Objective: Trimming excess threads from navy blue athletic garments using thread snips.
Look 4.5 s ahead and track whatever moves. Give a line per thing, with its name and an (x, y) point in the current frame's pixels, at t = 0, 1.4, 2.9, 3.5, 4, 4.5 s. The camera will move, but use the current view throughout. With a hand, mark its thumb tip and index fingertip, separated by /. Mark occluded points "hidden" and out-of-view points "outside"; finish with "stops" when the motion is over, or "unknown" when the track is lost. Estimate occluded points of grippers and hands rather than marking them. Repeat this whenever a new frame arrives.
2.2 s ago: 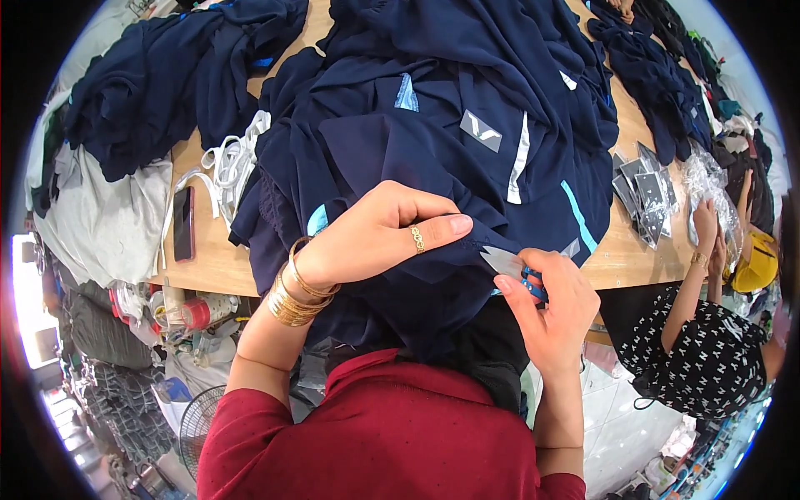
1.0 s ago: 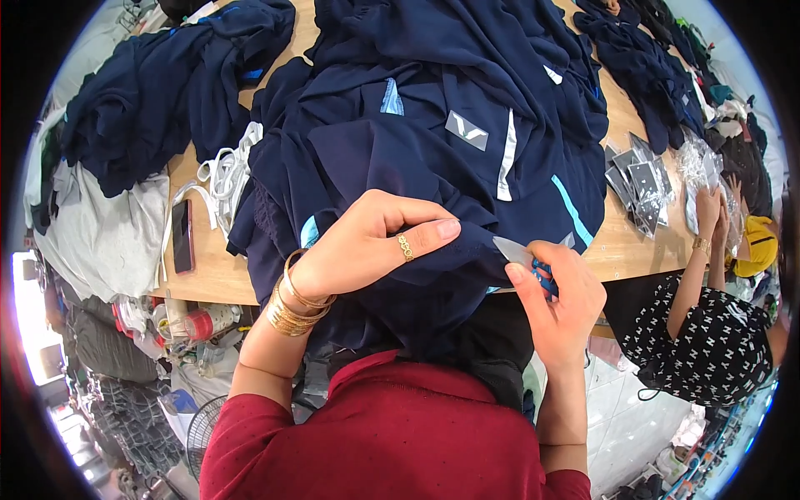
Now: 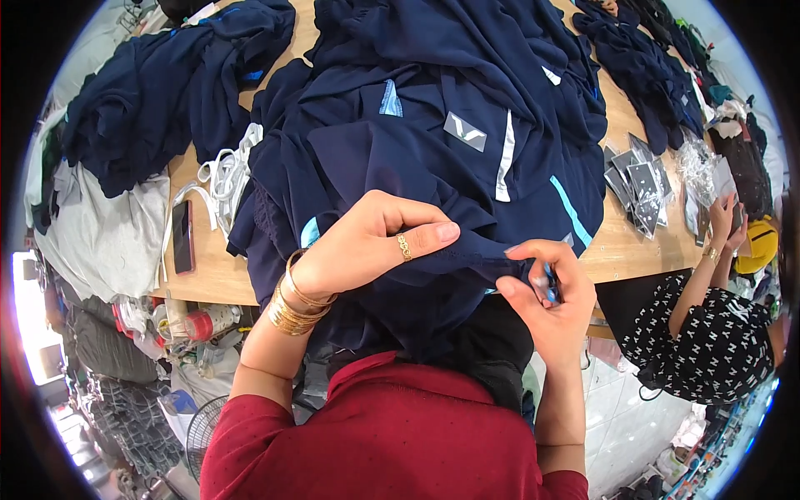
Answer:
blue-handled thread snips: (548, 282) (545, 303) (584, 231) (582, 222) (473, 206) (559, 231)
navy shorts with light blue stripes: (400, 244) (405, 243) (405, 251) (384, 227) (373, 206) (368, 198)
left hand: (453, 229)/(447, 244) (436, 212)/(436, 223) (350, 257)/(350, 228) (301, 130)/(305, 110) (419, 261)/(436, 239) (385, 210)/(397, 210)
right hand: (500, 278)/(520, 259) (509, 312)/(511, 304) (555, 237)/(552, 219) (551, 218)/(551, 203) (439, 203)/(444, 194) (511, 234)/(516, 231)

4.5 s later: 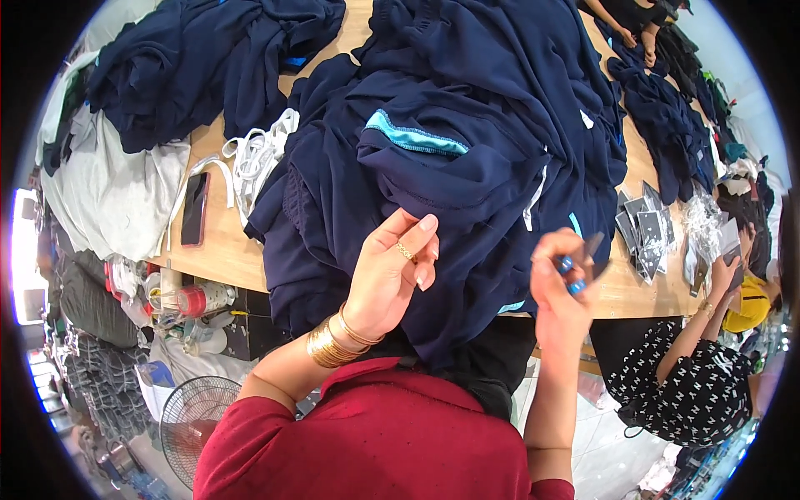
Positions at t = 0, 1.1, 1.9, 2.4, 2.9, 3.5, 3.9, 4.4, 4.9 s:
blue-handled thread snips: (579, 265) (556, 302) (562, 285) (534, 253) (553, 276) (593, 252) (595, 250) (596, 260) (597, 278)
navy shorts with light blue stripes: (406, 206) (407, 220) (421, 216) (421, 203) (422, 217) (421, 243) (428, 248) (433, 244) (459, 250)
left hand: (423, 220)/(433, 223) (328, 145)/(326, 124) (332, 100)/(335, 96) (454, 258)/(447, 217) (430, 234)/(431, 228) (392, 208)/(400, 220) (401, 211)/(404, 220) (488, 272)/(485, 271) (475, 259)/(470, 272)
right hand: (536, 261)/(540, 260) (535, 295)/(537, 294) (534, 283)/(532, 277) (497, 252)/(501, 240) (509, 263)/(508, 246) (555, 250)/(552, 246) (560, 254)/(560, 250) (554, 266)/(551, 260) (555, 299)/(554, 268)

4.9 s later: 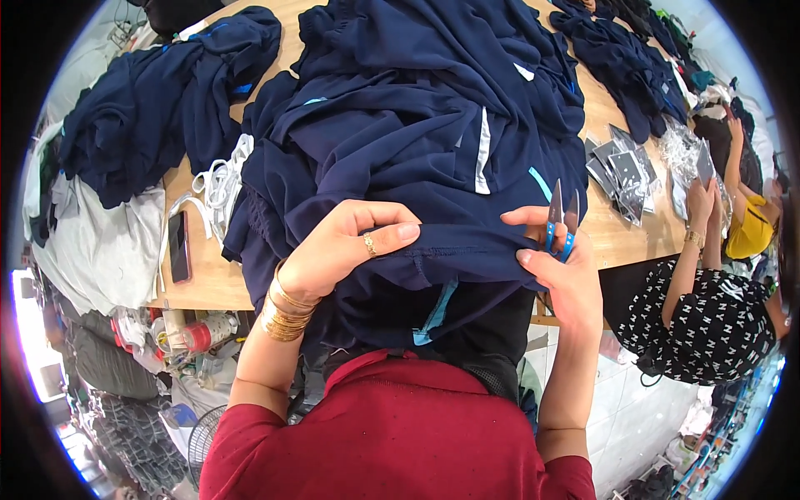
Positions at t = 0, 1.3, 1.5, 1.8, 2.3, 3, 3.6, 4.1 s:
blue-handled thread snips: (561, 225) (487, 283) (490, 280) (498, 273) (504, 258) (485, 270) (507, 258) (527, 247)
navy shorts with light blue stripes: (406, 225) (377, 220) (381, 218) (378, 214) stops
left hand: (419, 230)/(422, 245) (442, 259)/(440, 268) (443, 259)/(440, 270) (427, 238)/(435, 255) (422, 226)/(432, 243) (436, 230)/(447, 245) (438, 231)/(449, 249) (448, 249)/(454, 259)
right hand: (520, 255)/(513, 224) (466, 295)/(489, 272) (469, 291)/(492, 270) (474, 282)/(498, 262) (476, 273)/(502, 250) (469, 276)/(492, 259) unknown

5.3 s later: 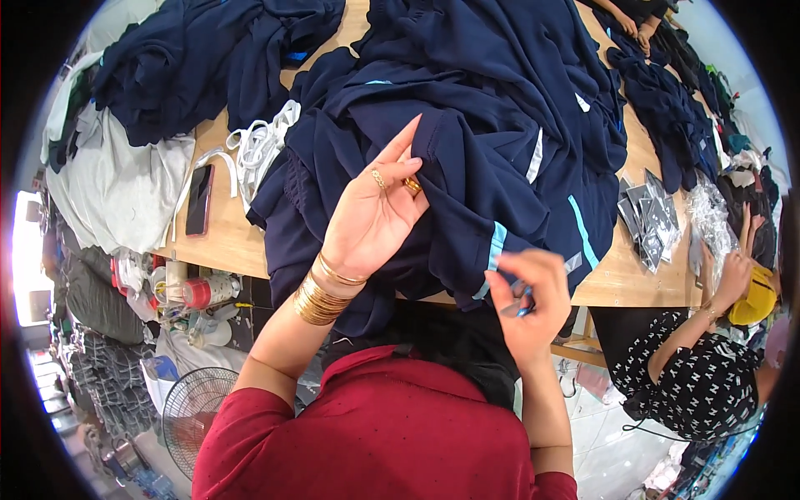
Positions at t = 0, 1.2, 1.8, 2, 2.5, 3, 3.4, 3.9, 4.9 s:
blue-handled thread snips: (521, 300) (504, 332) (504, 346) (501, 349) (528, 308) (521, 298) (517, 296) (530, 294) (514, 333)
navy shorts with light blue stripes: (419, 200) (435, 192) stops
left hand: (412, 166)/(429, 119) (418, 190)/(473, 208) (475, 241)/(450, 173) (479, 253)/(451, 177) (487, 277)/(452, 172) (489, 282)/(459, 174) (488, 280)/(461, 174) (479, 257)/(455, 179) (498, 276)/(498, 241)
right hand: (489, 276)/(505, 252) (503, 308)/(508, 281) (507, 322)/(512, 291) (511, 320)/(508, 298) (496, 309)/(524, 281) (502, 299)/(525, 286) (499, 298)/(524, 282) (509, 293)/(531, 281) (509, 304)/(516, 294)

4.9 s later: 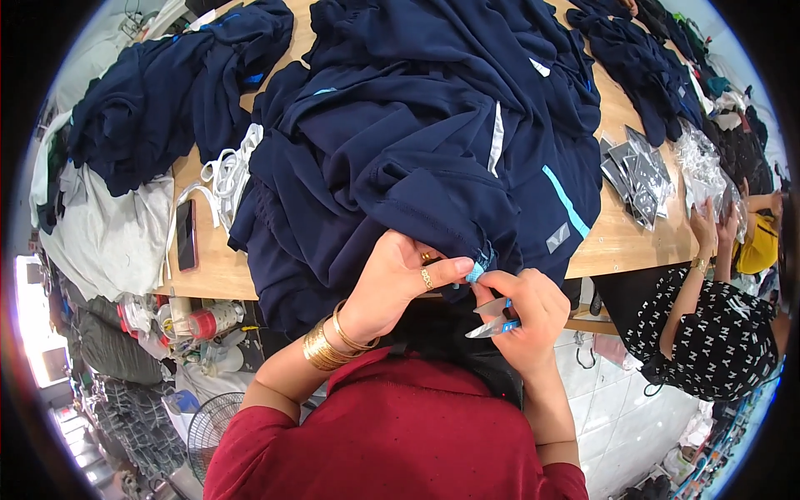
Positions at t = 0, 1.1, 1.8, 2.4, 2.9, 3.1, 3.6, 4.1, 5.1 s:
blue-handled thread snips: (496, 320) (511, 280) (509, 282) (511, 283) (510, 281) (511, 282) (511, 283) (511, 283) (512, 307)
left hand: (466, 264)/(463, 228) (468, 267)/(455, 225) (467, 267)/(456, 225) (467, 268)/(456, 224) (469, 265)/(456, 225) (469, 266)/(457, 229) (472, 267)/(457, 228) (471, 268)/(457, 224) (424, 242)/(412, 202)
right hand: (487, 290)/(491, 279) (492, 285)/(514, 269) (490, 290)/(512, 270) (491, 288)/(512, 271) (491, 287)/(514, 272) (492, 287)/(517, 272) (492, 286)/(518, 273) (492, 286)/(515, 273) (479, 292)/(489, 278)

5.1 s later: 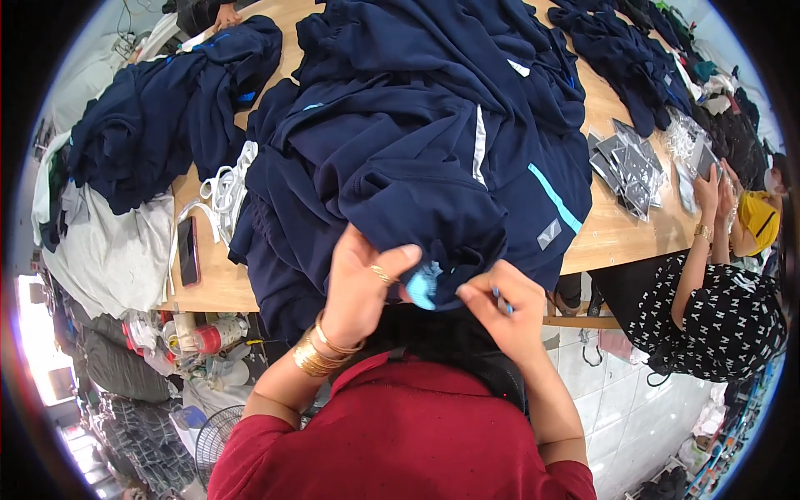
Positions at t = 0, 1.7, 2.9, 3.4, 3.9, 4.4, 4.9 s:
blue-handled thread snips: (502, 301) (578, 108) (623, 194) (526, 246) (481, 248) (491, 252) (518, 229)
navy shorts with light blue stripes: (394, 200) (379, 198) (426, 142) (433, 153) (434, 153) (437, 152) (453, 142)
left hand: (410, 242)/(397, 206) (260, 177)/(266, 185) (370, 210)/(383, 200) (398, 220)/(411, 216) (412, 237)/(423, 230) (422, 254)/(431, 228) (435, 243)/(458, 207)
right hand: (469, 289)/(478, 275) (561, 112)/(560, 97) (607, 185)/(607, 186) (483, 233)/(487, 223) (439, 244)/(443, 228) (448, 251)/(463, 214) (491, 233)/(500, 214)

